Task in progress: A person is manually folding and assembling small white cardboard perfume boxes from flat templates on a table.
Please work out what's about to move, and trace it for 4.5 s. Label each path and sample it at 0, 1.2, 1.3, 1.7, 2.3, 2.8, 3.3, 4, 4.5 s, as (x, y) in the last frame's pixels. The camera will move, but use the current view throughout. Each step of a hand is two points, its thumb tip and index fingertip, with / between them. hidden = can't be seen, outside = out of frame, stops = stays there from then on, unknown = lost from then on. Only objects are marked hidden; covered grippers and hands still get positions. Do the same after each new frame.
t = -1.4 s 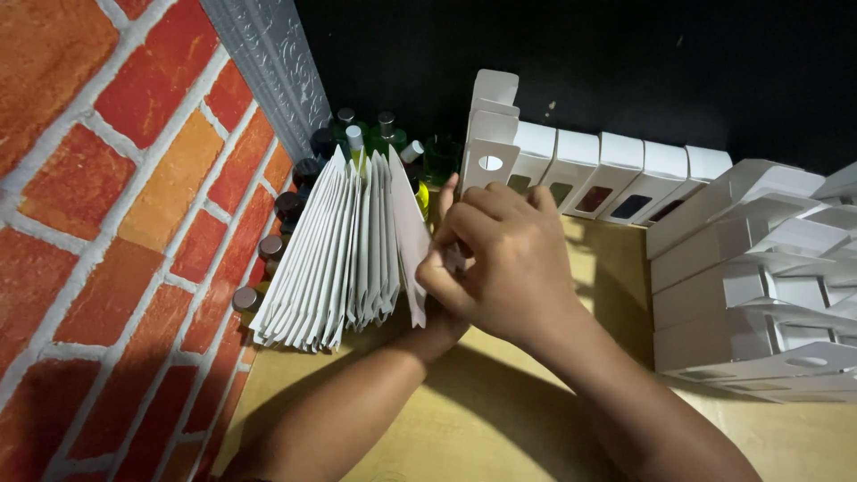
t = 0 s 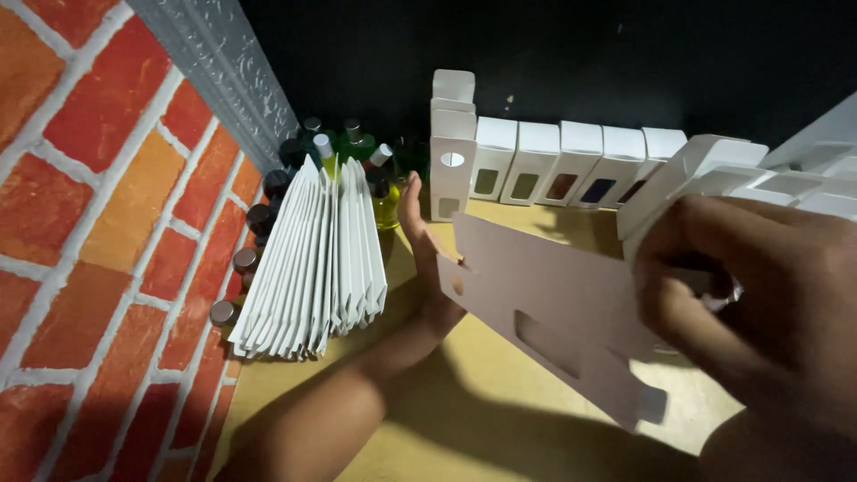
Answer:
white cardboard perfume box with window: (549, 311) (523, 261) (523, 261) (518, 267) (520, 268) (515, 273) (514, 262) (521, 272) (523, 270)
left hand: (480, 228)/(415, 184) (528, 310)/(503, 225) (527, 305)/(505, 225) (524, 305)/(507, 242) (518, 317)/(504, 241) (519, 316)/(506, 245) (521, 310)/(511, 239) (517, 318)/(508, 245) (518, 321)/(510, 246)
right hand: (670, 294)/(676, 314) (526, 325)/(531, 210) (529, 319)/(532, 211) (542, 297)/(527, 199) (543, 298)/(523, 250) (552, 282)/(516, 239) (545, 274)/(514, 258) (551, 294)/(517, 223) (547, 307)/(530, 254)

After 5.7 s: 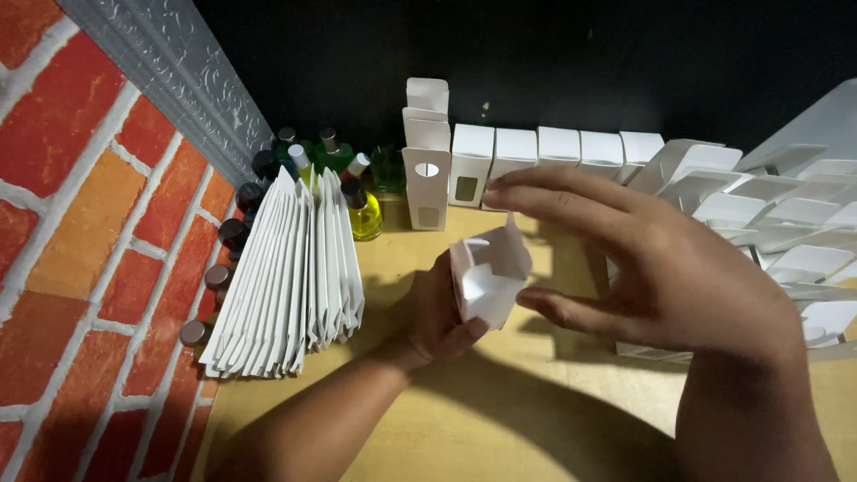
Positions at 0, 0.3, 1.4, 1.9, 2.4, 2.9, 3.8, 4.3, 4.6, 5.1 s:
white cardboard perfume box with window: (489, 274) (484, 279) (472, 270) (480, 293) (482, 309) (487, 317) (490, 315) (473, 280) (469, 280) (467, 269)
left hand: (486, 320)/(484, 254) (480, 318)/(478, 256) (439, 290)/(454, 252) (442, 302)/(469, 269) (457, 355)/(469, 259) (467, 360)/(476, 262) (474, 354)/(474, 259) (459, 321)/(450, 235) (459, 315)/(444, 235) (463, 310)/(447, 237)
right hand: (525, 305)/(486, 206) (509, 308)/(476, 243) (507, 281)/(473, 200) (499, 315)/(456, 260) (512, 272)/(472, 249) (497, 320)/(481, 248) (500, 301)/(473, 253) (511, 315)/(496, 273) (518, 331)/(496, 312) (497, 310)/(467, 280)

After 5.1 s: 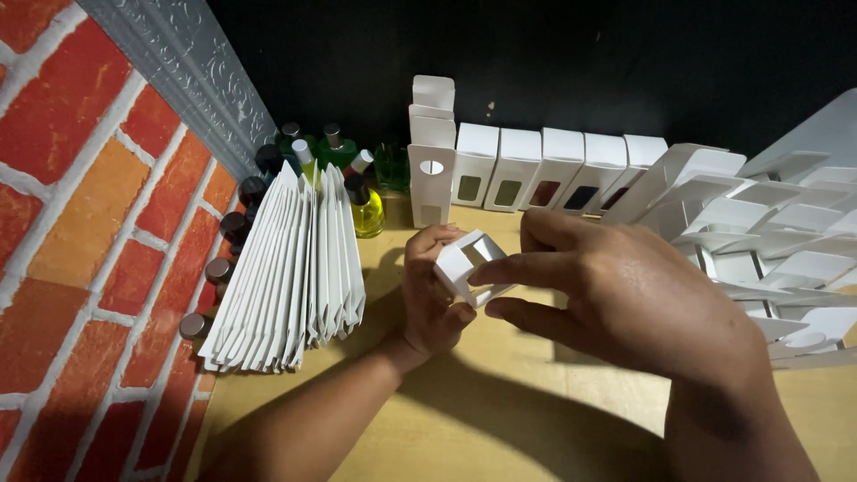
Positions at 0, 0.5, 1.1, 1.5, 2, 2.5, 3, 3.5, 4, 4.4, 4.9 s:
white cardboard perfume box with window: (471, 268) (479, 284) (487, 281) (476, 255) (493, 278) (486, 283) (491, 283) (500, 289) (475, 288) (482, 294) (482, 293)
left hand: (466, 309)/(451, 235) (454, 319)/(472, 250) (460, 308)/(463, 239) (494, 282)/(451, 235) (513, 311)/(447, 252) (515, 303)/(488, 274) (520, 309)/(460, 277) (522, 318)/(482, 273) (504, 305)/(471, 288) (511, 307)/(474, 292) (504, 297)/(473, 292)
right hand: (502, 309)/(473, 279) (502, 323)/(488, 277) (503, 329)/(485, 257) (511, 299)/(506, 256) (537, 294)/(531, 280) (524, 285)/(502, 276) (530, 285)/(510, 250) (520, 314)/(497, 270) (519, 311)/(498, 276) (511, 317)/(501, 279) (505, 314)/(491, 284)

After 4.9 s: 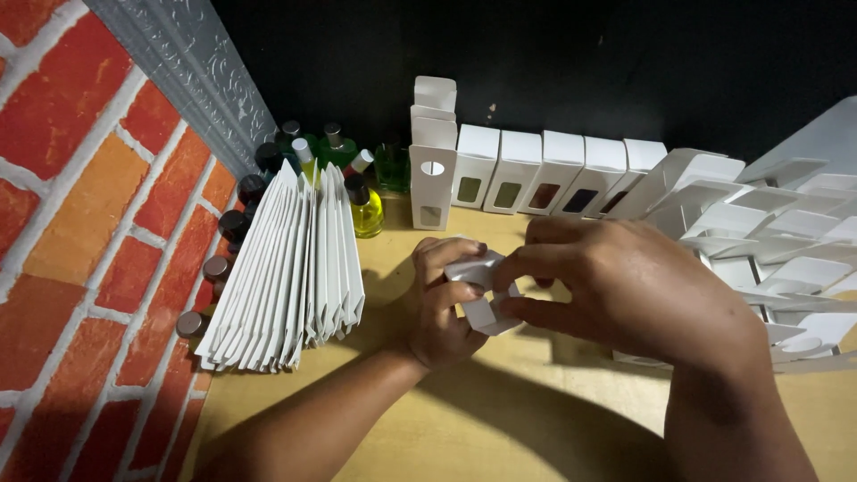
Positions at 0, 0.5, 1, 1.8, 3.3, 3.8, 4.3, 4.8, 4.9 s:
white cardboard perfume box with window: (483, 293) (481, 292) (482, 291) (487, 290) (471, 280) (486, 272) (554, 378) (545, 406) (541, 404)
left hand: (505, 298)/(474, 293) (513, 300)/(468, 275) (508, 291)/(478, 275) (501, 292)/(492, 287) (501, 293)/(474, 277) (517, 276)/(479, 255) (557, 328)/(547, 360) (558, 365)/(562, 426) (562, 383)/(562, 421)
right hand: (506, 315)/(492, 285) (502, 308)/(485, 272) (505, 299)/(504, 267) (496, 299)/(506, 272) (506, 295)/(487, 282) (526, 325)/(517, 302) outside/(643, 429) (613, 450)/(623, 417) (606, 447)/(608, 419)

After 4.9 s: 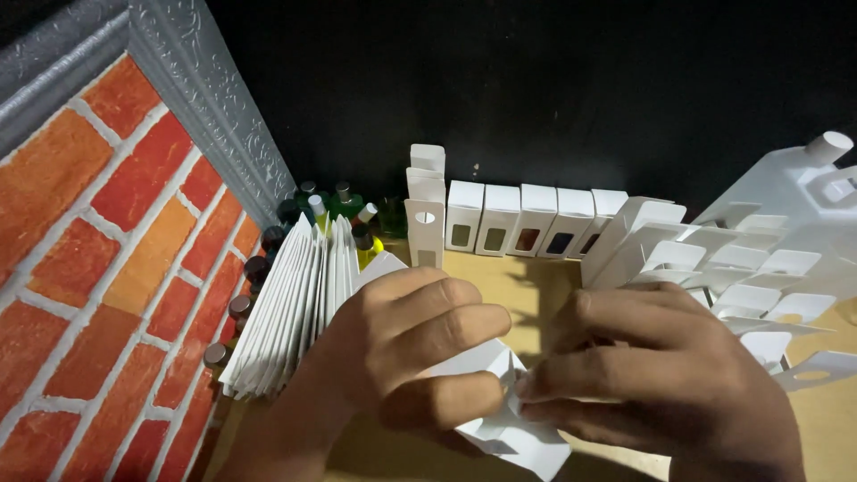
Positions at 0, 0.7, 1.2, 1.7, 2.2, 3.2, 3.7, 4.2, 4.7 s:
white cardboard perfume box with window: (479, 379) (479, 376) (478, 365) (471, 355) (472, 360) (470, 343) (473, 339) (474, 327) (456, 305)
left hand: (492, 361)/(490, 386) (498, 364)/(495, 378) (470, 326)/(470, 351) (468, 318)/(481, 351) (471, 320)/(480, 357) (467, 310)/(479, 349) (468, 313)/(486, 344) (460, 307)/(468, 336) (458, 351)/(476, 373)
right hand: (529, 412)/(529, 389) (512, 443)/(531, 354) (529, 378)/(556, 353) (516, 393)/(512, 378) (496, 379)/(515, 375) (509, 386)/(530, 389) (485, 381)/(498, 358) (499, 380)/(529, 348) (501, 389)/(520, 390)

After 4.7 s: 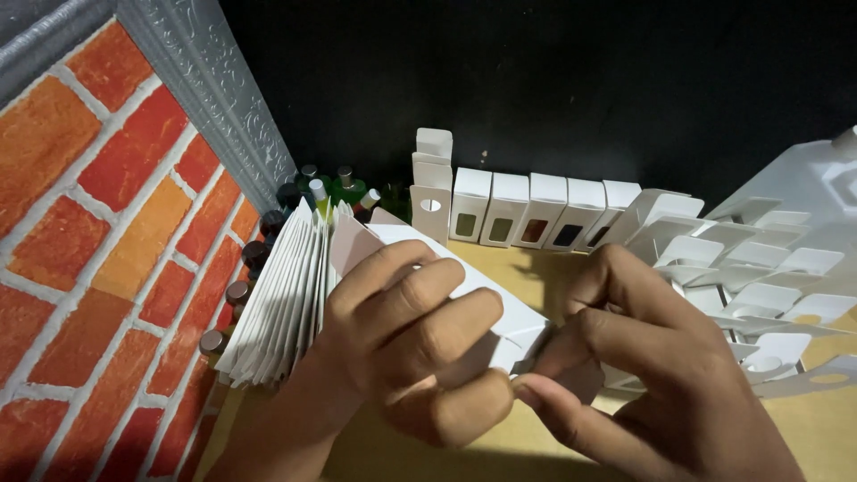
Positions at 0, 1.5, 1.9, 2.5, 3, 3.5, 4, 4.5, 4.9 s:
white cardboard perfume box with window: (469, 301) (492, 375) (501, 383) (503, 336) (505, 310) (498, 303) (500, 303) (495, 299) (494, 299)
left hand: (472, 352)/(492, 377) (501, 352)/(488, 333) (513, 421)/(520, 331) (472, 313)/(487, 305) (483, 300)/(500, 295) (500, 358)/(484, 277) (505, 347)/(495, 285) (500, 304)/(498, 294) (507, 330)/(498, 301)
right hand: (515, 392)/(534, 393) (531, 366)/(557, 356) (509, 396)/(549, 356) (591, 449)/(557, 365) (561, 367)/(581, 343) (547, 351)/(551, 322) (549, 354)/(562, 317) (543, 360)/(542, 336) (531, 355)/(542, 333)

